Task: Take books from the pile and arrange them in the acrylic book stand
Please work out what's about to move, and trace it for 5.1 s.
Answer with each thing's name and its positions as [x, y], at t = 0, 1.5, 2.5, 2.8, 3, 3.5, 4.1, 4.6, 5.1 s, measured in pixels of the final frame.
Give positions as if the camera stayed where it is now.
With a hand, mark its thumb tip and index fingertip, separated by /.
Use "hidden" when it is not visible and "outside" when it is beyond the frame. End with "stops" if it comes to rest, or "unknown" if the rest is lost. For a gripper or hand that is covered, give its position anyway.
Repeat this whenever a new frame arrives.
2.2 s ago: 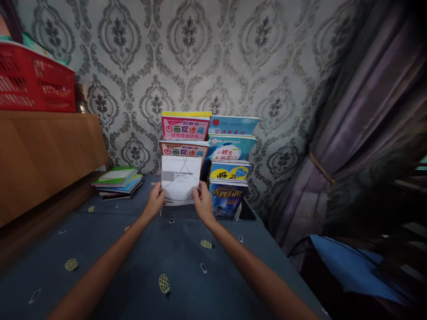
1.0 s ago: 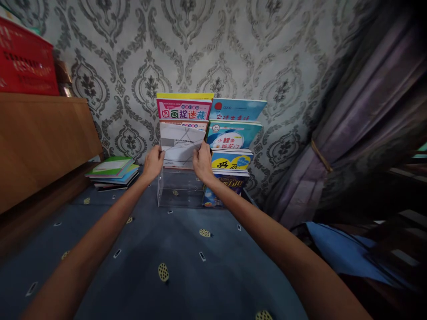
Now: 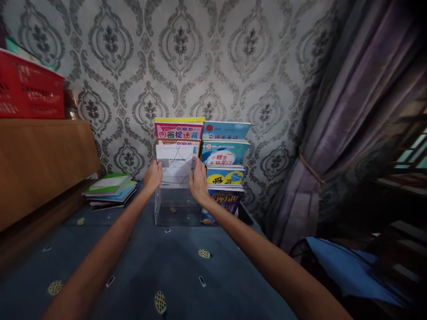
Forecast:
left hand: [159, 163]/[160, 166] [162, 165]/[160, 166] [163, 165]/[161, 166] [163, 162]/[164, 165] [163, 159]/[164, 163] [163, 159]/[163, 161] [161, 149]/[159, 149] [164, 125]/[168, 135] [162, 126]/[166, 137]
right hand: [191, 171]/[195, 155] [192, 174]/[193, 157] [197, 162]/[195, 162] [199, 159]/[197, 159] [201, 156]/[197, 153] [193, 160]/[189, 152] [186, 156]/[187, 141] [186, 160]/[188, 145] [186, 161]/[188, 146]

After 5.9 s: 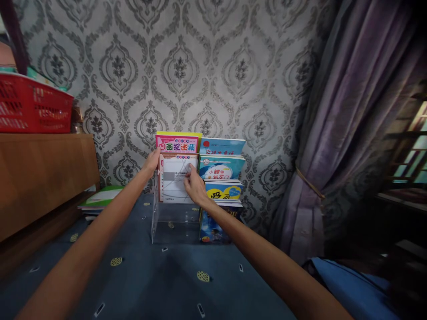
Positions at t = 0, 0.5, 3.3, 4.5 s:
left hand: [161, 144]/[167, 152] [161, 144]/[167, 152] [138, 199]/[144, 186] [160, 190]/[162, 179]
right hand: [186, 180]/[187, 163] [186, 180]/[188, 164] [189, 201]/[196, 182] [188, 198]/[193, 184]

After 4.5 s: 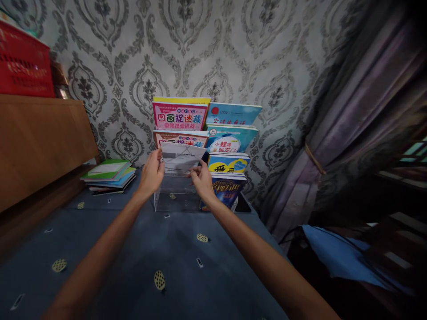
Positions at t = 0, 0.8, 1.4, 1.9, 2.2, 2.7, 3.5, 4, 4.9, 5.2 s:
green picture book: [107, 168] [107, 168] [107, 168] [107, 168] [103, 170] [103, 171] [112, 220] [125, 238] [173, 270] [176, 269]
left hand: [162, 162]/[164, 150] [160, 152]/[162, 155] [158, 156]/[160, 155] [121, 180]/[115, 172] [120, 180]/[112, 175] [105, 187]/[109, 182] [120, 243]/[125, 244] [116, 229]/[118, 217] [157, 260]/[160, 240] [158, 248]/[162, 238]
right hand: [191, 171]/[196, 156] [192, 169]/[194, 160] [192, 171]/[195, 157] [180, 235]/[178, 214] [182, 238]/[179, 225] [182, 239]/[177, 228] [180, 241]/[174, 233] [180, 242]/[172, 236] [152, 258]/[149, 236] [152, 244]/[152, 227]

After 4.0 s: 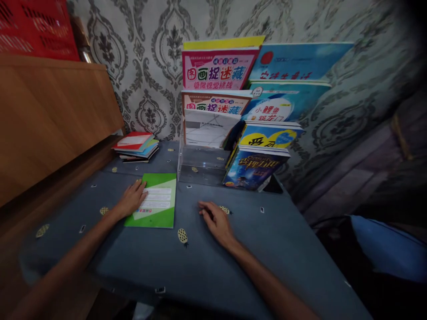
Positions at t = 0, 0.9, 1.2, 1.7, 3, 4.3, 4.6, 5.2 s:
green picture book: [154, 200] [199, 233] [199, 233] [198, 231] [201, 229] [201, 214] stops
left hand: [145, 193]/[145, 183] [181, 222]/[183, 206] [182, 213]/[185, 205] [187, 211]/[184, 209] [210, 286]/[227, 279] [197, 259]/[212, 255] [174, 254]/[191, 247] [162, 257]/[174, 244]
right hand: [203, 211]/[196, 205] [178, 219]/[175, 202] [178, 208]/[177, 195] [210, 208]/[206, 195] [211, 209]/[207, 195] [210, 215]/[206, 200] [210, 216]/[207, 200] [157, 257]/[159, 224]

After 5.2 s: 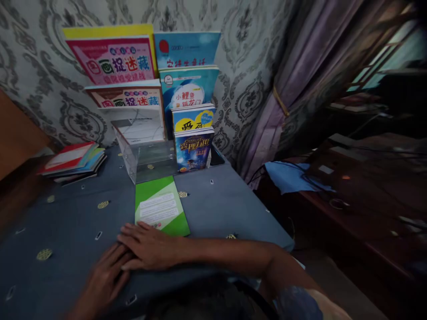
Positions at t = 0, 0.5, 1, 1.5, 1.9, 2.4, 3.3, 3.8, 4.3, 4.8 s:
green picture book: [159, 208] [156, 211] [156, 211] [156, 210] [156, 216] [164, 256] [151, 183] [160, 207] [161, 211] [161, 211]
left hand: [127, 268]/[137, 249] [132, 254]/[144, 242] [156, 199]/[162, 192] [167, 186]/[173, 180] [167, 191]/[173, 184] [173, 219]/[180, 207] [124, 195]/[137, 191] [134, 200]/[133, 209] [139, 193]/[142, 190] [140, 193]/[143, 190]
right hand: [117, 272]/[115, 238] [159, 234]/[154, 214] [161, 229]/[157, 213] [163, 229]/[157, 214] [162, 247]/[157, 220] [192, 303]/[164, 283] [162, 192]/[161, 185] [172, 202]/[171, 198] [152, 202]/[142, 193] [165, 189]/[158, 183]

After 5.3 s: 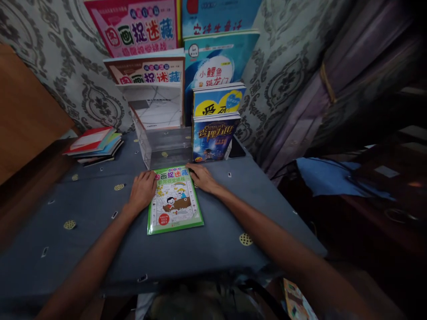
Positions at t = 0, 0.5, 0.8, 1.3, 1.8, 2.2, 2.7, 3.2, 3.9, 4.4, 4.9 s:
green picture book: [173, 198] [173, 198] [173, 198] [168, 203] [156, 212] [158, 210] [157, 210] [160, 211] [158, 202] stops
left hand: [156, 180]/[159, 177] [183, 177]/[188, 173] [183, 180]/[191, 177] [186, 199]/[192, 198] [186, 194]/[179, 190] [186, 190]/[179, 193] [186, 191]/[180, 194] [169, 227]/[175, 206] [165, 235]/[173, 207] [166, 232]/[170, 220] [163, 229]/[171, 222]
right hand: [191, 174]/[183, 167] [194, 172]/[184, 165] [194, 172]/[184, 166] [193, 175]/[184, 172] [199, 180]/[187, 173] [200, 180]/[189, 169] [198, 183]/[186, 173] [187, 191]/[183, 183] [179, 182]/[176, 176] [177, 191]/[175, 190] [178, 208]/[174, 214]

